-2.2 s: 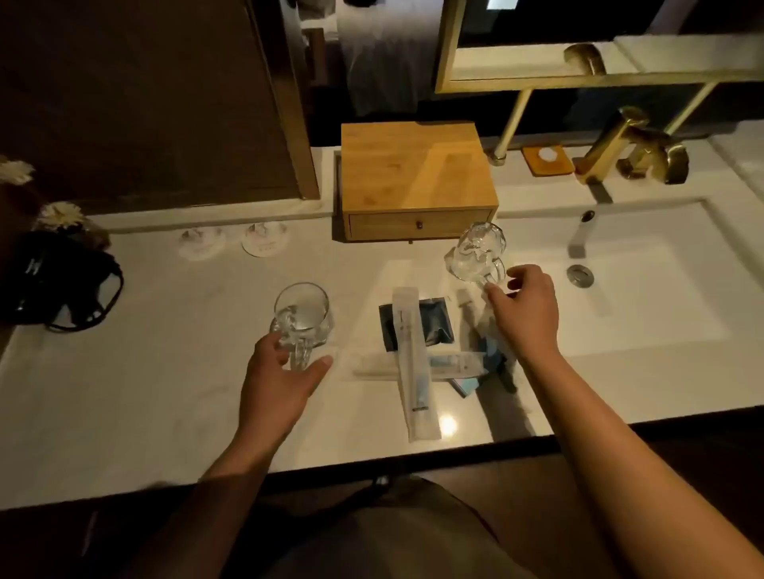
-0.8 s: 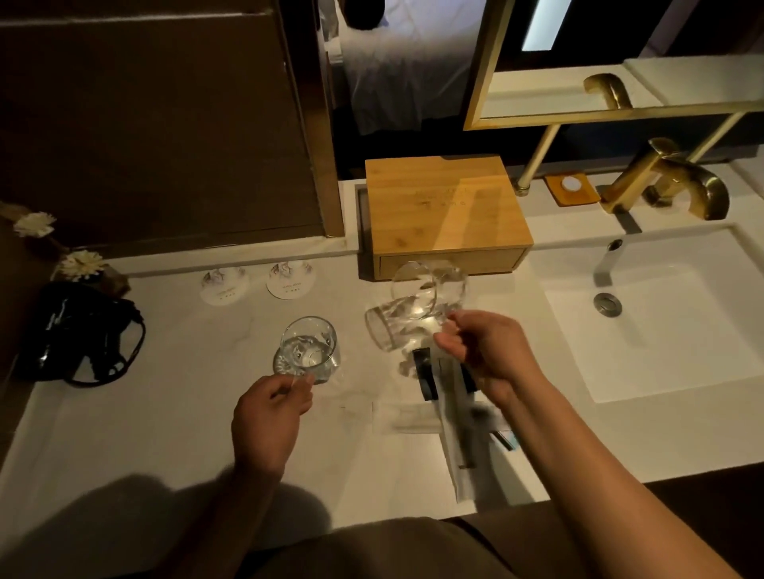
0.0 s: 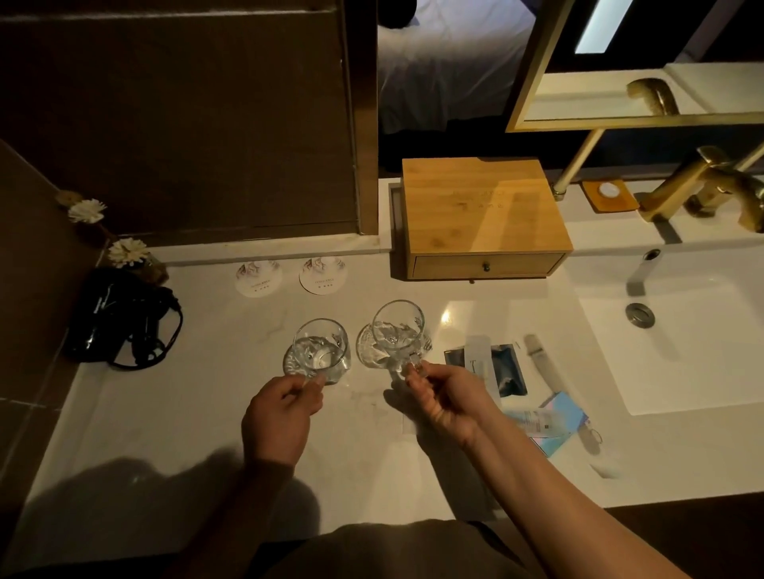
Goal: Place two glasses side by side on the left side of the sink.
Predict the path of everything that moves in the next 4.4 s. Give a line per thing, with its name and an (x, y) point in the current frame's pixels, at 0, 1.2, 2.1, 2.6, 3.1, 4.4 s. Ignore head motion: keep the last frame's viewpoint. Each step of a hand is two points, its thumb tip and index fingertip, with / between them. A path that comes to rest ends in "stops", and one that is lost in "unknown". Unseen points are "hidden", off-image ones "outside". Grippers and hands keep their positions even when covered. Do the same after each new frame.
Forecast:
clear glass mug: (320, 350) (318, 351) (242, 302) (234, 258) (239, 258) (242, 259)
clear glass mug: (400, 333) (418, 335) (332, 282) (318, 249) (319, 251) (315, 256)
left hand: (321, 378)/(316, 394) (314, 376)/(314, 381) (240, 324)/(242, 339) (228, 277)/(229, 294) (237, 277)/(234, 280) (241, 285)/(241, 281)
right hand: (413, 373)/(405, 368) (401, 361)/(415, 379) (348, 296)/(354, 305) (334, 262)/(340, 269) (333, 265)/(339, 273) (316, 279)/(319, 288)

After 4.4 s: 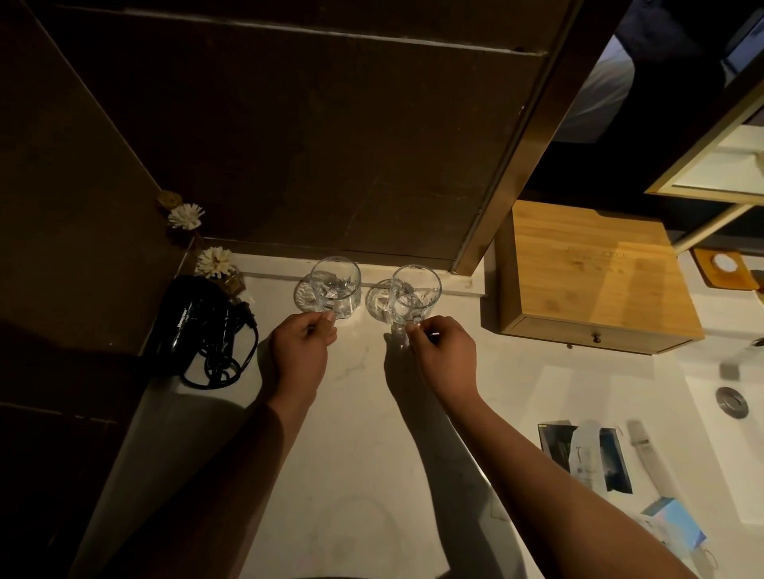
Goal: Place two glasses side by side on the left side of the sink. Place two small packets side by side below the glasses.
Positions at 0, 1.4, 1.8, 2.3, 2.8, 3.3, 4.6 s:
black foil sachet: (585, 457) (585, 457) (585, 457) (585, 457) (608, 458) (606, 451) (347, 410)
small blue and pink packet: (672, 525) (672, 525) (672, 525) (672, 525) (698, 538) (710, 539) (441, 417)
left hand: (331, 316)/(330, 311) (405, 417)/(411, 406) (539, 470)/(539, 433) (572, 474)/(558, 425) (592, 453)/(575, 413) (589, 457)/(595, 417) (320, 464)/(338, 434)
right hand: (413, 323)/(412, 332) (519, 396)/(514, 390) (689, 528)/(675, 489) (675, 557)/(663, 502) (692, 554)/(699, 513) (704, 556)/(718, 519) (436, 442)/(454, 409)

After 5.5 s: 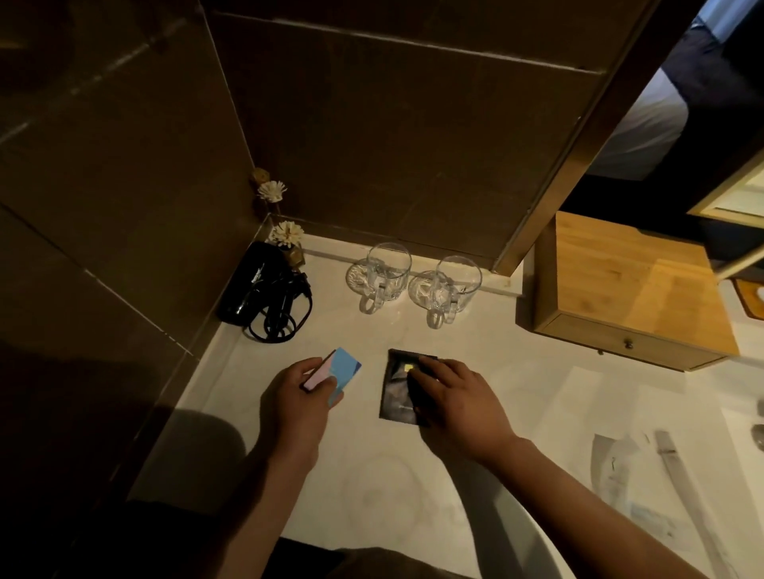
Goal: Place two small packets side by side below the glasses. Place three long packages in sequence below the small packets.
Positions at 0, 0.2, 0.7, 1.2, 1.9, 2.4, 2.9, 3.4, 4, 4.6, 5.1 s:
black foil sachet: (407, 386) (419, 385) (436, 374) (443, 369) (433, 352) (433, 349) stops
small blue and pink packet: (333, 372) (351, 374) (365, 367) (367, 355) (368, 341) stops
left hand: (333, 379)/(325, 361) (352, 398)/(331, 358) (372, 407)/(358, 368) (362, 393)/(371, 362) (363, 375)/(370, 350) (366, 373)/(374, 346) (367, 372)/(376, 345) (369, 373)/(377, 343) (369, 374)/(374, 338) (385, 398)/(387, 368) (587, 520)/(600, 486)
right hand: (418, 413)/(413, 374) (444, 409)/(444, 381) (442, 394)/(459, 370) (444, 406)/(452, 381) (428, 376)/(435, 357) (423, 373)/(433, 351) (434, 372)/(438, 352) (434, 371)/(438, 352) (433, 373)/(440, 352) (469, 395)/(475, 373) (696, 551)/(699, 532)

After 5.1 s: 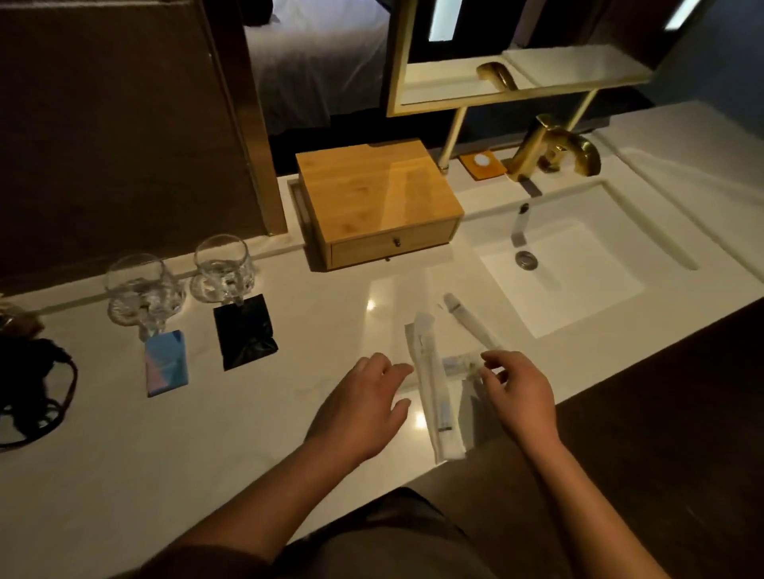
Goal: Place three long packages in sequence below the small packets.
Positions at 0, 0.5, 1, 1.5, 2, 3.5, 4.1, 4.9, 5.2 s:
long wrapped toothbrush package: (434, 387) (429, 399) (265, 415) (170, 490) (171, 486) (167, 501) stops
long wrapped toothbrush package: (439, 370) (436, 370) (376, 361) (303, 426) (310, 416) (229, 476) (217, 473) stops
left hand: (407, 396)/(410, 364) (407, 409)/(419, 394) (259, 424)/(269, 410) (163, 485)/(160, 467) (179, 487)/(167, 457) (134, 507)/(123, 482) (161, 501)/(166, 459) stops
right hand: (480, 366)/(481, 352) (464, 372)/(455, 352) (433, 349)/(427, 353) (350, 369)/(344, 382) (354, 353)/(335, 339) (220, 423)/(220, 405) (208, 424)/(197, 400) (192, 452)/(196, 404) (181, 448)/(195, 395)

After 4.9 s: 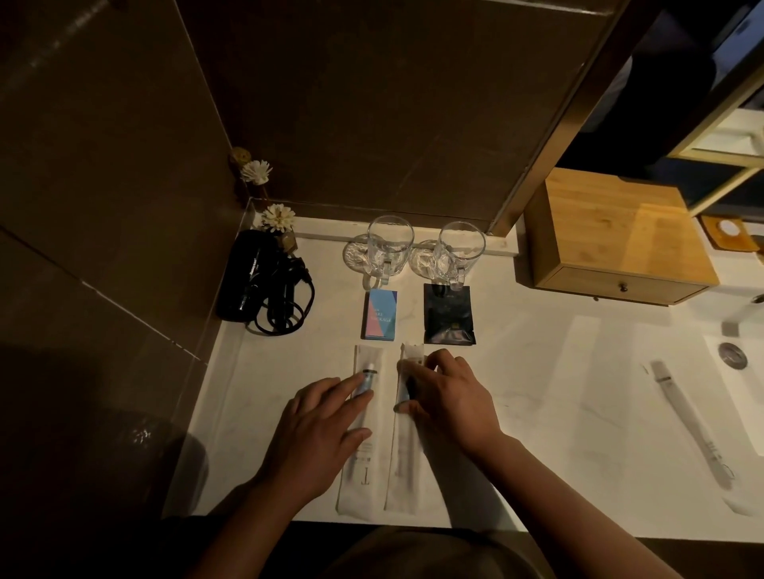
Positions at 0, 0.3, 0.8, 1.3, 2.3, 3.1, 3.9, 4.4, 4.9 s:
long wrapped comb package: (695, 427) (695, 427) (695, 427) (695, 427) (687, 427) (592, 438) (502, 433) (476, 432) (467, 432)
left hand: (364, 432)/(366, 395) (364, 430)/(366, 395) (365, 430)/(367, 395) (358, 418)/(360, 387) (337, 395)/(331, 366) stops
right hand: (396, 404)/(402, 362) (398, 397)/(406, 355) (407, 397)/(417, 365) (430, 393)/(439, 361) (692, 420)/(698, 418) (578, 402)/(583, 412) (492, 415)/(501, 402) (476, 414)/(483, 397) (468, 411)/(476, 394)

